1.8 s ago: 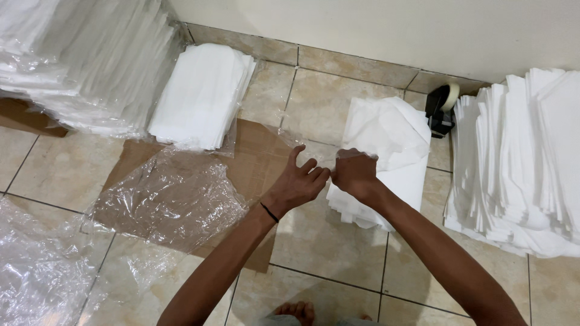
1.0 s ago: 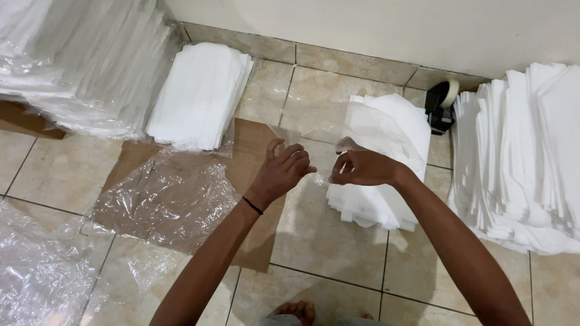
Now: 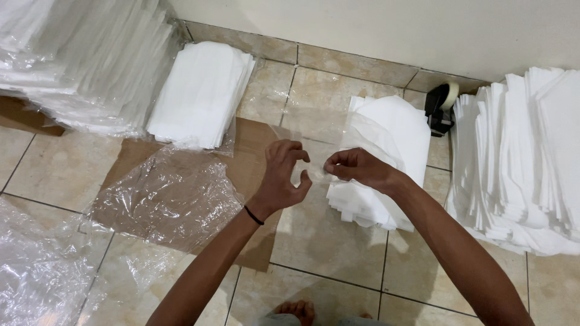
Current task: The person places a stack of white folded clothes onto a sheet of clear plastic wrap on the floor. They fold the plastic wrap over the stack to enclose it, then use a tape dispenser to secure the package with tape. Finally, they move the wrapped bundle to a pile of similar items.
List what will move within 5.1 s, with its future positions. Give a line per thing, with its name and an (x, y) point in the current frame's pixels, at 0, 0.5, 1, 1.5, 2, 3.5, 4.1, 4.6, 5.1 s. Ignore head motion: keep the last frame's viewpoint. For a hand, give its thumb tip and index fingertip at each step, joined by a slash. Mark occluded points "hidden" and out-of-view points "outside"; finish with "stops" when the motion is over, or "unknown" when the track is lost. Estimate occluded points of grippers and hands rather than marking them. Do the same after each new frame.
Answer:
left hand: (307, 168)/(306, 161) (327, 166)/(313, 170) (325, 165)/(321, 156) (326, 161)/(321, 162) (321, 168)/(318, 167) (314, 159)/(316, 149) (312, 156)/(319, 158) (311, 158)/(319, 154) (325, 172)/(335, 159)
right hand: (327, 170)/(325, 174) (328, 174)/(321, 171) (329, 178)/(324, 184) (331, 163)/(337, 171) (337, 165)/(327, 164) (323, 157)/(320, 152) (328, 157)/(323, 162) (336, 158)/(332, 159) (345, 161)/(341, 157)

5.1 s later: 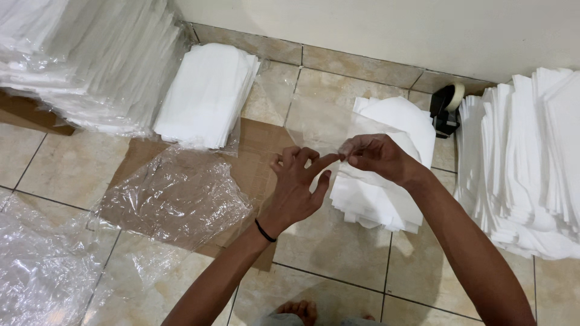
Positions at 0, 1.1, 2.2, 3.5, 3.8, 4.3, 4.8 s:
clear plastic bag: (330, 136) (327, 134) (322, 128) (321, 134) (321, 136) (318, 138) (309, 140)
left hand: (326, 172)/(336, 159) (327, 173)/(326, 178) (324, 157)/(320, 127) (322, 152)/(331, 147) (330, 166)/(329, 152) (318, 152)/(321, 151) (304, 162)/(302, 173)
right hand: (347, 161)/(343, 158) (347, 155)/(344, 150) (337, 148)/(336, 142) (333, 147)/(345, 134) (332, 153)/(342, 148) (327, 153)/(332, 157) (327, 165)/(328, 150)

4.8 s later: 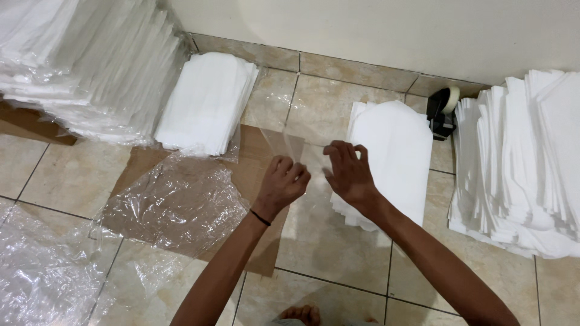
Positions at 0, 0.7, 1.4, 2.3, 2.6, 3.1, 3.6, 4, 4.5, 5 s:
clear plastic bag: (308, 145) (306, 165) (300, 173) (307, 167) (300, 165) (299, 163) (307, 158) (300, 153) (293, 146) (293, 146)
left hand: (304, 167)/(302, 177) (281, 182)/(267, 178) (259, 175)/(261, 179) (262, 183)/(265, 178) (253, 170)/(241, 167) (250, 178)/(243, 172) (274, 130)/(279, 115) (269, 130)/(257, 118) (363, 153)/(353, 134) (359, 155)/(342, 143)
right hand: (327, 169)/(327, 155) (345, 185)/(366, 166) (334, 186)/(341, 186) (352, 165)/(354, 166) (345, 166)/(349, 161) (331, 164)/(338, 167) (346, 166)/(346, 169) (348, 172)/(350, 172) (411, 156)/(432, 155) (407, 172)/(423, 174)

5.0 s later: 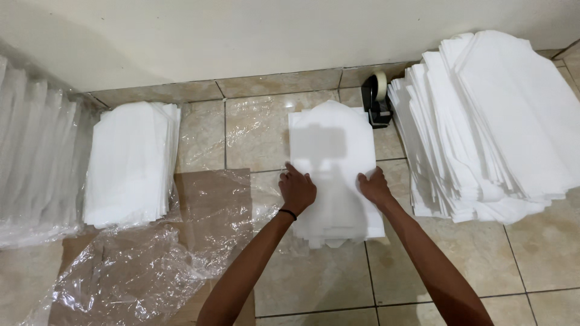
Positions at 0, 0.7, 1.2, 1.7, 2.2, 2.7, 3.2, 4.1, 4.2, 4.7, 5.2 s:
clear plastic bag: (243, 177) (243, 177) (243, 177) (243, 177) (243, 177) (243, 177) (255, 176) (269, 174) (268, 171) (273, 169) (276, 165)
stack of white folded cloths: (334, 172) (333, 174) (335, 175) (335, 152) (361, 128) (331, 149) (329, 159) (355, 220) (354, 230) (359, 227) (347, 226)
left hand: (307, 175)/(287, 165) (304, 181)/(291, 178) (319, 178)/(301, 178) (330, 157)/(310, 154) (350, 172)/(343, 143) (271, 252)/(269, 216) (279, 214)/(278, 210) (265, 195)/(272, 170) (270, 183)/(281, 174) (281, 191)/(298, 175) (293, 191)/(304, 168)
right hand: (360, 175)/(378, 169) (361, 174)/(365, 177) (344, 175)/(365, 159) (329, 157)/(360, 143) (334, 158)/(369, 128) (326, 180)/(345, 154) (325, 196)/(343, 166) (375, 255)/(372, 200) (380, 267)/(370, 213) (362, 259)/(371, 213) (331, 247)/(353, 208)

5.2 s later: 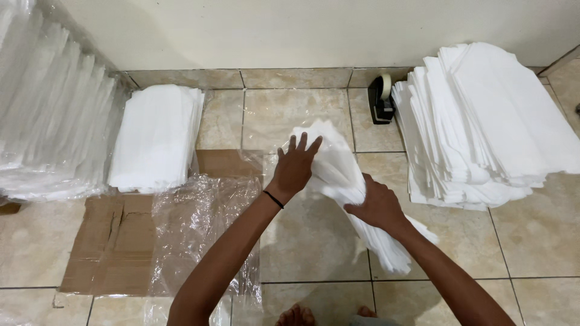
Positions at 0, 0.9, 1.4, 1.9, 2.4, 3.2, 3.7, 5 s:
clear plastic bag: (290, 145) (287, 140) (283, 139) (279, 142) (287, 147) (316, 157) (315, 148) (334, 145)
stack of white folded cloths: (353, 190) (352, 201) (345, 205) (340, 198) (340, 197) (330, 185) (329, 180) (346, 156)
left hand: (308, 159)/(319, 139) (292, 169)/(268, 142) (281, 166)/(280, 147) (307, 176)/(296, 151) (319, 168)/(321, 166) (363, 206)/(364, 196) (298, 163)/(293, 167) (301, 176)/(320, 176)
right hand: (339, 206)/(359, 178) (341, 197)/(352, 186) (332, 210)/(349, 185) (329, 209)/(345, 182) (328, 209)/(343, 179) (327, 201)/(345, 180) (323, 188)/(342, 169) (330, 163)/(375, 150)

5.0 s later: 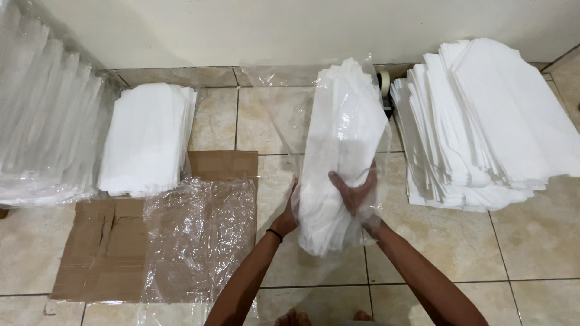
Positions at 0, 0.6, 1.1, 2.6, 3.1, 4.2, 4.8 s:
clear plastic bag: (328, 145) (306, 161) (308, 161) (306, 157) (312, 160) (308, 165) (309, 161)
stack of white folded cloths: (340, 158) (331, 177) (328, 180) (314, 156) (317, 155) (308, 156) (308, 154)
left hand: (294, 179)/(314, 178) (267, 146)/(250, 149) (267, 154)/(256, 155) (310, 212)/(313, 212) (312, 234)/(309, 216) (288, 237)/(291, 222) (295, 226)/(288, 207)
right hand: (323, 168)/(370, 153) (328, 181)/(345, 153) (324, 186)/(340, 159) (322, 150)/(317, 145) (298, 185)/(301, 168) (309, 253)/(316, 222) (345, 203)/(358, 185)

